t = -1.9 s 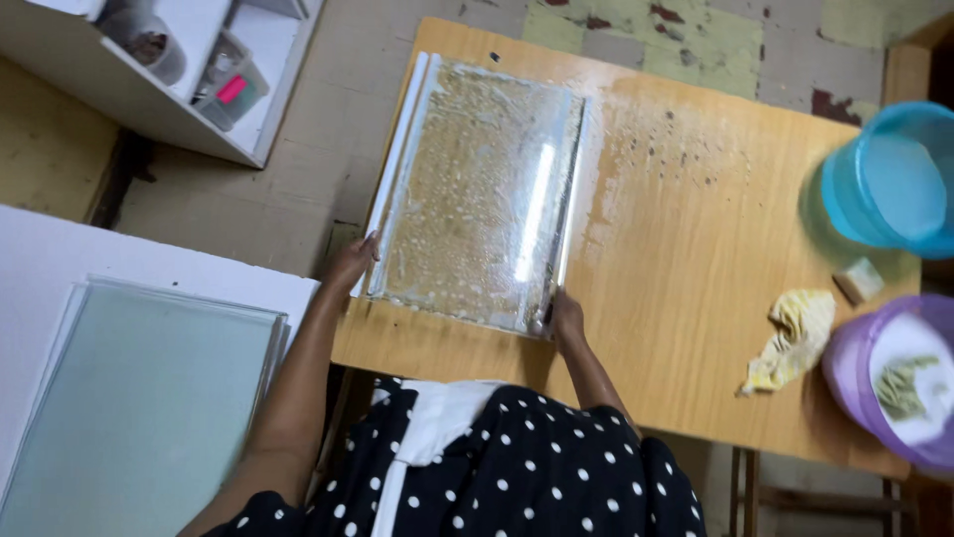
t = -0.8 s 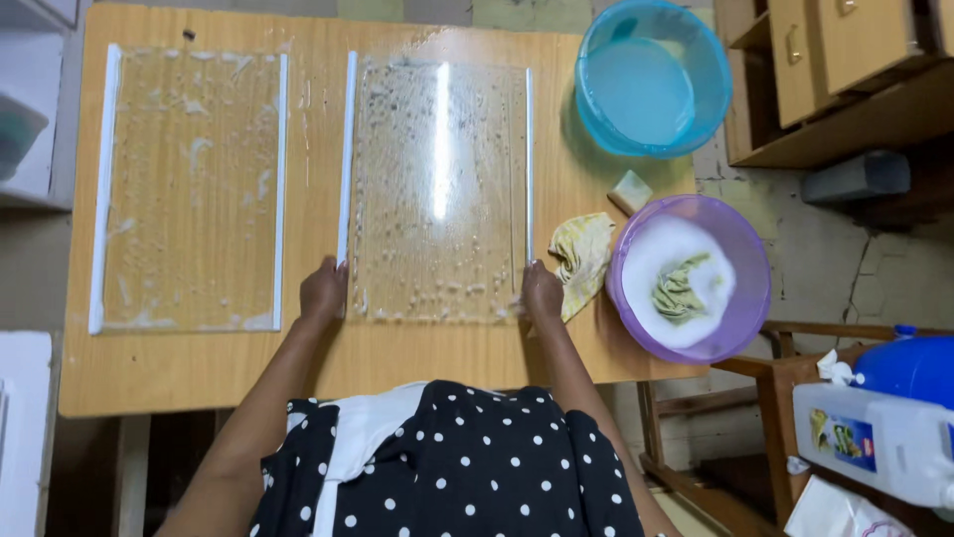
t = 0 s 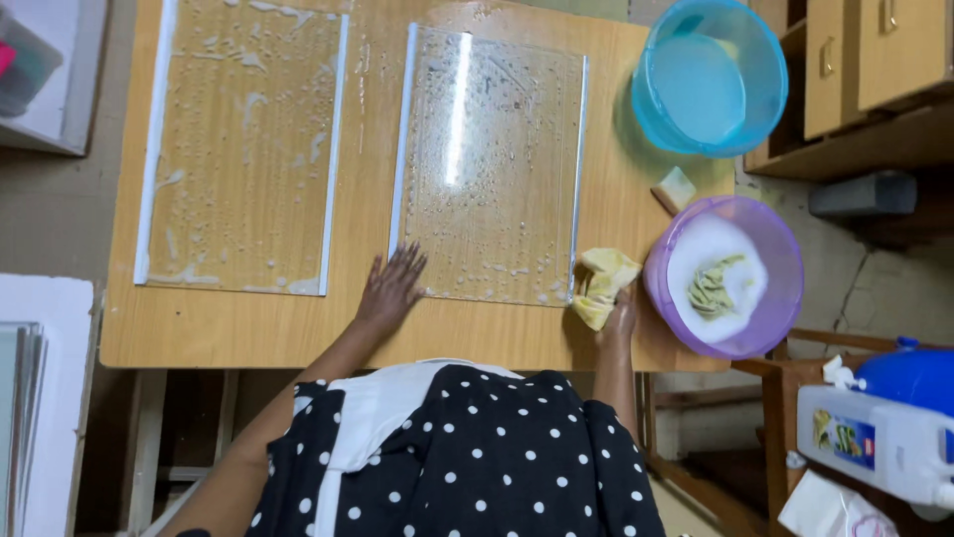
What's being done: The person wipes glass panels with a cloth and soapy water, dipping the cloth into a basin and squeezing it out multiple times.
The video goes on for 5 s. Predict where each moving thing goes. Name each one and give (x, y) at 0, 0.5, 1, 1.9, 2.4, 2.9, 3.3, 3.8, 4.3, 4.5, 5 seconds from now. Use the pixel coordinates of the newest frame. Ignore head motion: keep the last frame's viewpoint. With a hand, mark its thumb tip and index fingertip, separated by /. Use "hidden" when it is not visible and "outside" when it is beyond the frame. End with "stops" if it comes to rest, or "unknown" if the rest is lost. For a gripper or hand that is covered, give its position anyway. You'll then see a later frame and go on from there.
yellow wiping cloth: (602, 283) (615, 295) (615, 295) (717, 96) (669, 69) (655, 90) (694, 64) (700, 70) (540, 176) (492, 199) (459, 248)
left hand: (423, 286)/(422, 248) (378, 284)/(380, 268) (399, 286)/(394, 271) (448, 275)/(407, 244) (469, 280)/(408, 234) (465, 281)/(400, 236) (463, 280)/(398, 237) (467, 272)/(407, 230) (476, 277)/(443, 226) (470, 274)/(449, 218) (433, 253)/(431, 240)
right hand: (616, 282)/(605, 274) (582, 301)/(582, 286) (595, 303)/(594, 293) (760, 84)/(759, 73) (646, 97)/(657, 79) (651, 98)/(668, 70) (716, 38)/(699, 36) (720, 38)/(712, 43) (544, 180)/(559, 154) (493, 229)/(497, 206) (476, 280)/(488, 249)

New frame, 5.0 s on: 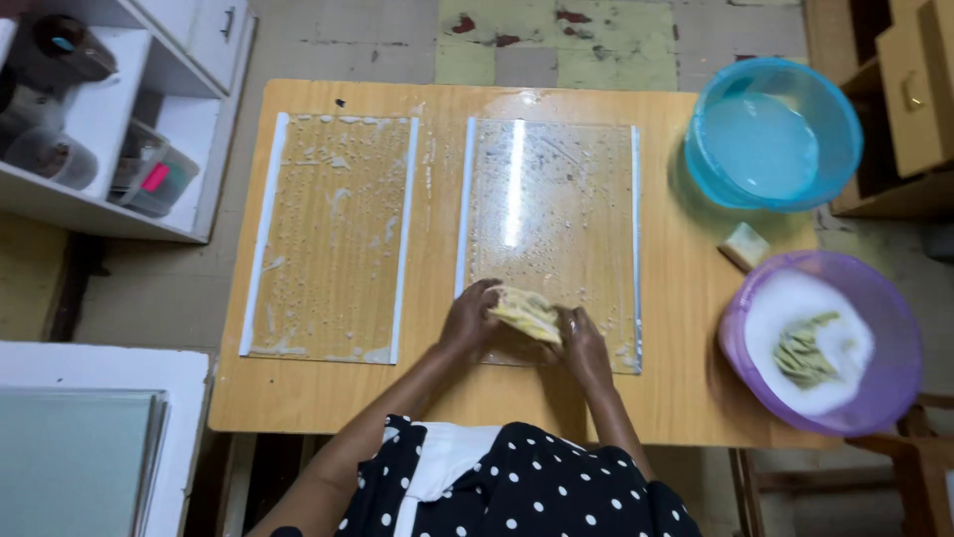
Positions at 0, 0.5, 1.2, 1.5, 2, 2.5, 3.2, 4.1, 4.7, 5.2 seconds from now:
glass panel with white edge strips: (552, 239) (552, 239) (552, 239) (552, 239) (552, 239) (552, 239) (552, 239) (552, 239) (552, 239) (553, 262)
yellow wiping cloth: (526, 316) (585, 326) (579, 300) (603, 202) (516, 162) (540, 312) (501, 278) (573, 362) (685, 318) (693, 327)
left hand: (500, 322)/(498, 309) (521, 292)/(531, 282) (486, 288)/(456, 269) (485, 294)/(457, 272) (485, 291)/(457, 270) (489, 292)/(457, 267) (474, 293)/(457, 268) (527, 298)/(509, 251) (506, 265)/(486, 225) (485, 305)/(454, 294)
right hand: (545, 348)/(555, 316) (640, 318)/(649, 301) (607, 269)/(647, 266) (608, 163)/(642, 146) (476, 137)/(473, 119) (508, 327)/(494, 307) (465, 275)/(458, 261) (555, 388)/(539, 364) (652, 320)/(658, 304) (647, 347)/(648, 345)

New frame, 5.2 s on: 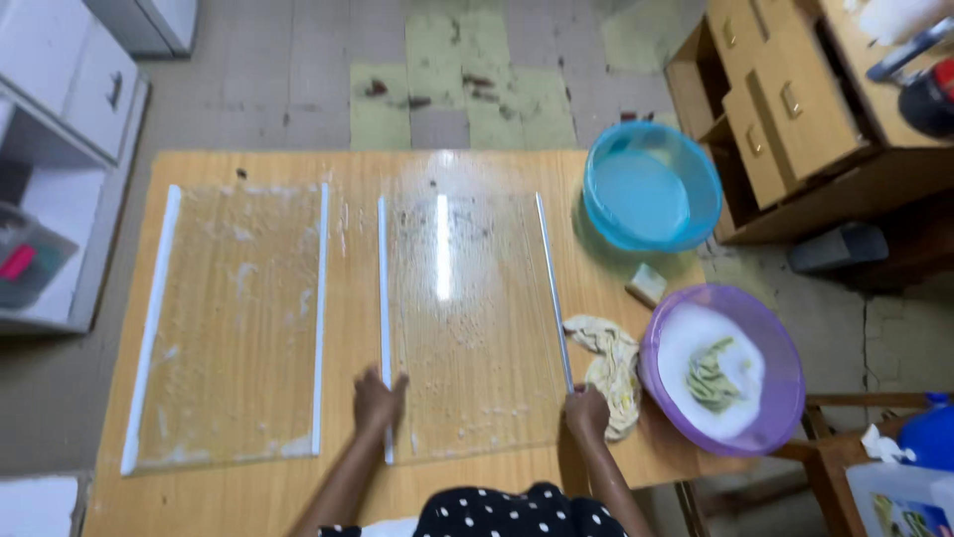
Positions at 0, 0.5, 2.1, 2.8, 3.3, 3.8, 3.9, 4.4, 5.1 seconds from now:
glass panel with white edge strips: (473, 321) (471, 323) (306, 326) (344, 314) (416, 289) (418, 309) (418, 315) (427, 306) (420, 307)
yellow wiping cloth: (611, 370) (611, 370) (604, 370) (486, 394) (453, 324) (511, 312) (497, 273) (416, 218) (429, 426)
left hand: (405, 375)/(373, 365) (393, 383)/(375, 387) (229, 378)/(212, 341) (252, 388)/(230, 355) (332, 353)/(322, 331) (352, 358)/(324, 334) (353, 358)/(325, 339) (358, 362)/(329, 343) (285, 374)/(344, 348)
right hand: (572, 395)/(573, 392) (568, 386)/(569, 393) (577, 364)/(591, 336) (492, 381)/(490, 374) (450, 349)/(443, 325) (506, 300)/(500, 285) (493, 257)/(487, 243) (348, 208)/(347, 202) (402, 470)/(396, 470)

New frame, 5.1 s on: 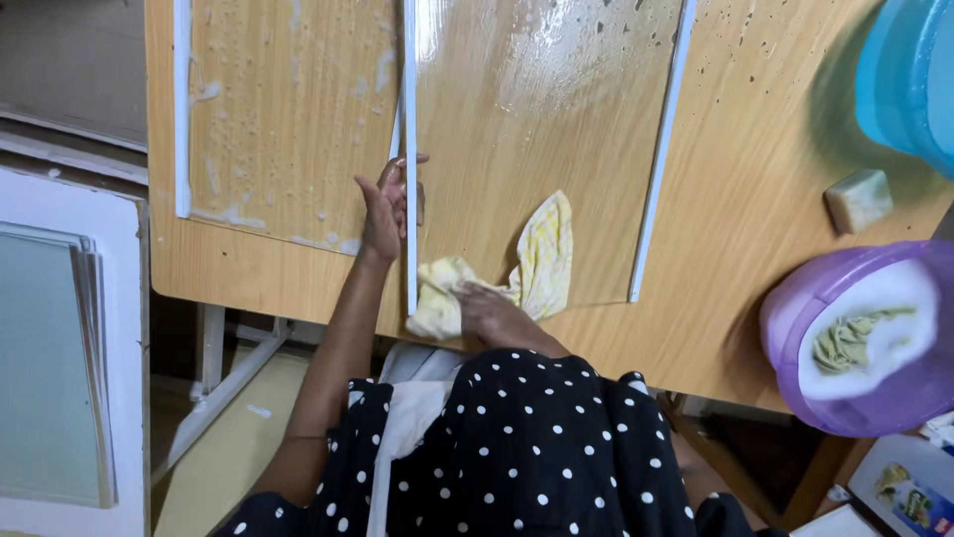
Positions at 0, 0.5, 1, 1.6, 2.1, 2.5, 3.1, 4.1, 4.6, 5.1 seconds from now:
glass panel with white edge strips: (537, 134) (542, 127) (586, 113) (598, 152) (589, 151) stops
yellow wiping cloth: (499, 277) (577, 259) (629, 224) (619, 299) (898, 213) (921, 83) outside outside outside outside
left hand: (349, 181)/(424, 156) (430, 175)/(420, 134) (461, 159)/(443, 131) (460, 169)/(459, 127) (876, 186)/(908, 139) outside outside outside outside/(938, 43) outside
right hand: (461, 319)/(454, 313) (606, 255)/(608, 235) (665, 238)/(672, 198) (635, 329)/(628, 300) (951, 235)/outside outside outside outside outside outside

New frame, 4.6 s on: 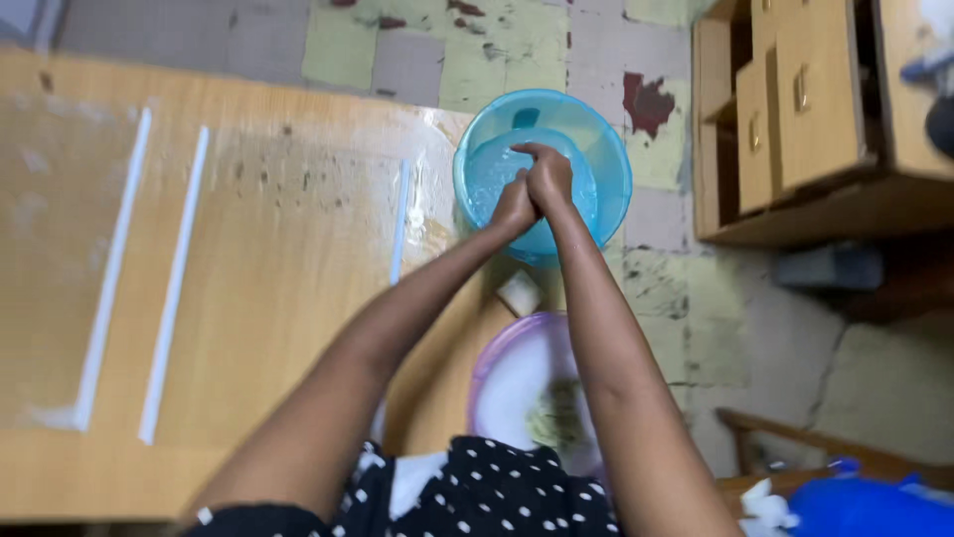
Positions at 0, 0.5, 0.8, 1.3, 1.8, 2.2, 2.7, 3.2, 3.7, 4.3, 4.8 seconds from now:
yellow wiping cloth: (529, 182) (559, 204) (546, 182) (533, 179) (527, 185) (496, 190) (276, 322) (221, 343) (209, 364) (269, 363) (323, 258)
left hand: (535, 195)/(525, 189) (566, 194)/(574, 209) (559, 197)/(557, 194) (544, 192)/(541, 199) (535, 204)/(524, 189) (491, 223)/(476, 187) (255, 313)/(242, 276) (205, 361)/(215, 325) (136, 368)/(148, 343) (152, 333)/(137, 306) (158, 336)/(144, 308)
right hand: (522, 166)/(514, 143) (605, 164)/(552, 130) (540, 151)/(533, 104) (537, 146)/(514, 150) (535, 160)/(524, 157) (547, 151)/(546, 123) (311, 351)/(321, 326) (211, 342)/(219, 331) (260, 390)/(276, 369) (274, 396)/(329, 392) (342, 237)/(376, 218)

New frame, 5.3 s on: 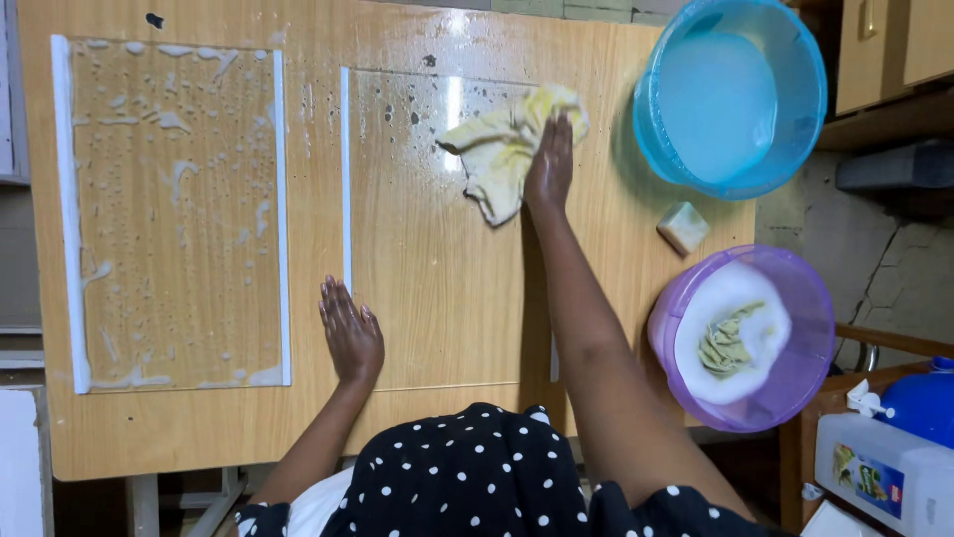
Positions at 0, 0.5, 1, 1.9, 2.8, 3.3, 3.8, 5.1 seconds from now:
yellow wiping cloth: (510, 149) (514, 351) (519, 159) (423, 355) (384, 364) (398, 386) (524, 367) (489, 283)
left hand: (362, 307)/(337, 281) (360, 306)/(338, 280) (362, 310)/(337, 283) (373, 333)/(340, 288) (368, 282)/(359, 269) (428, 281)/(405, 226) (424, 280)/(405, 234) (419, 284)/(406, 241)
right hand: (553, 166)/(554, 116) (538, 374)/(548, 342) (539, 122)/(554, 100) (377, 365)/(379, 342) (341, 379)/(352, 349) (399, 397)/(382, 371) (533, 363)/(549, 344) (561, 134)/(563, 125)

